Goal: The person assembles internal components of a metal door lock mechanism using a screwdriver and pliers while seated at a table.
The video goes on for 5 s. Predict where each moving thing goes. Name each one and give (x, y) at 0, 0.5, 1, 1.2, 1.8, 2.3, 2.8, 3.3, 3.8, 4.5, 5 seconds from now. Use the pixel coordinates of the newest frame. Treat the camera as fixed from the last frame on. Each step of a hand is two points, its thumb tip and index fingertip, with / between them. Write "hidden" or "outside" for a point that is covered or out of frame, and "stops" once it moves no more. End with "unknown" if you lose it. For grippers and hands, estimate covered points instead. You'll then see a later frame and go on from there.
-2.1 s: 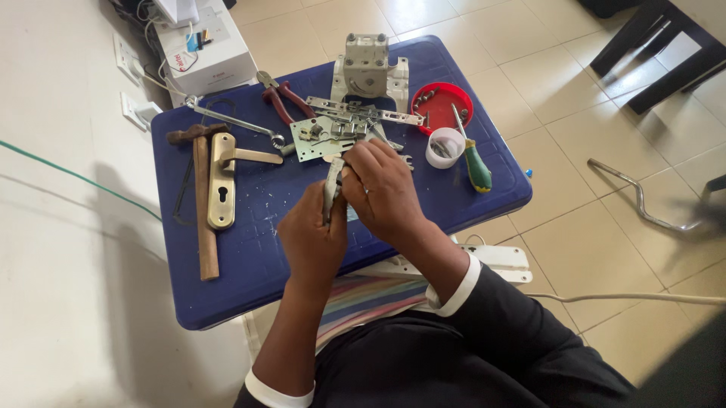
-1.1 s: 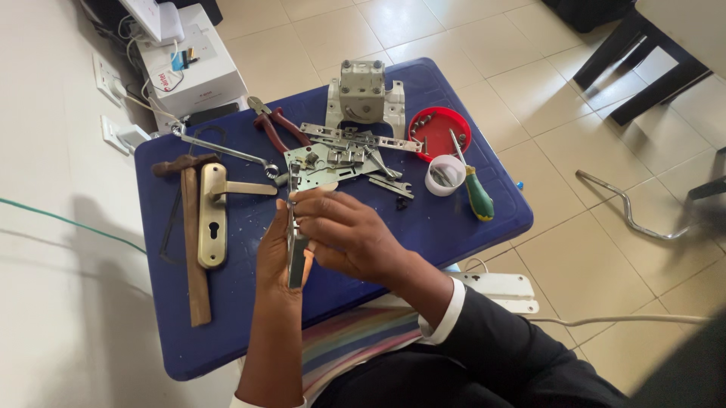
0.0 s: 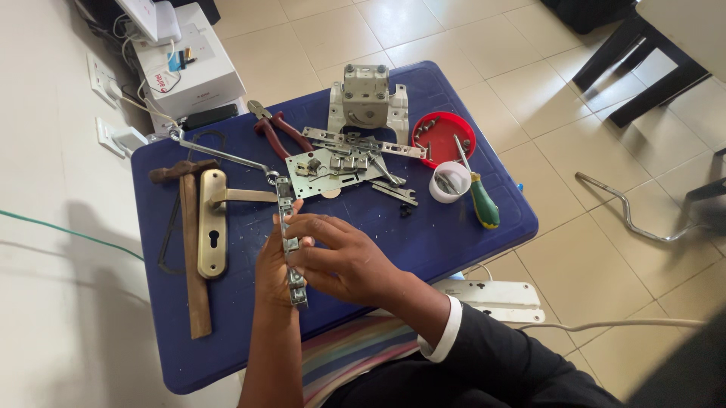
right hand: (299, 275)/(292, 262) (298, 280)/(290, 266) (299, 283)/(293, 270) (299, 284)/(293, 271) (298, 286)/(294, 272) (298, 287)/(294, 273) (300, 288)/(296, 273) (299, 286)/(297, 270) (299, 281)/(299, 266) (367, 175)/(368, 155) (271, 152)/(275, 121)

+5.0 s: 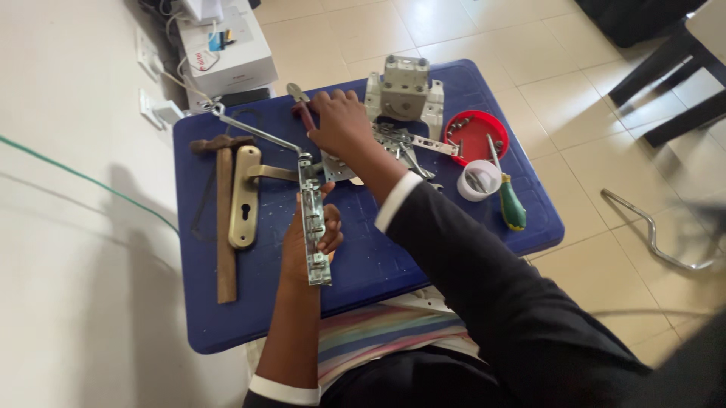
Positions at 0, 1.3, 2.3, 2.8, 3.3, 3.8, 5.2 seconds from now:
silver metal mortise lock case: (314, 222) (318, 220) (315, 220) (318, 224) (324, 227) (328, 238) (323, 224)
red-handled pliers: (304, 108) (294, 95) (410, 153) (401, 179) (385, 224) (378, 237) (363, 212)
left hand: (296, 197)/(329, 186) (301, 194)/(334, 191) (298, 192)/(335, 189) (302, 193)/(339, 193) (308, 194)/(342, 195) (321, 198)/(358, 203) (304, 191)/(337, 203)
right hand: (310, 135)/(317, 105) (297, 124)/(312, 101) (405, 178)/(413, 146) (396, 215)/(414, 174) (383, 221)/(397, 210) (376, 233)/(390, 219) (390, 257)/(376, 227)

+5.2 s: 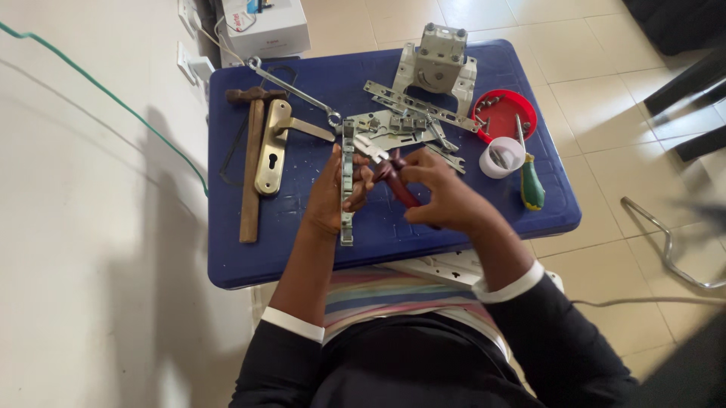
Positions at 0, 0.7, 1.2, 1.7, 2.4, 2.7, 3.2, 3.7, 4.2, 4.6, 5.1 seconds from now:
red-handled pliers: (388, 169) (403, 167) (406, 166) (404, 169) (403, 172) (401, 172) (388, 183) (381, 190) (382, 189) (387, 185) (403, 171)
right hand: (408, 216)/(397, 188) (440, 216)/(413, 182) (444, 213)/(412, 175) (424, 218)/(414, 182) (429, 201)/(424, 175) (429, 198)/(426, 175) (406, 211)/(408, 190) (393, 220)/(396, 201) (391, 230)/(391, 209) (402, 222)/(390, 190) (420, 198)/(403, 173)

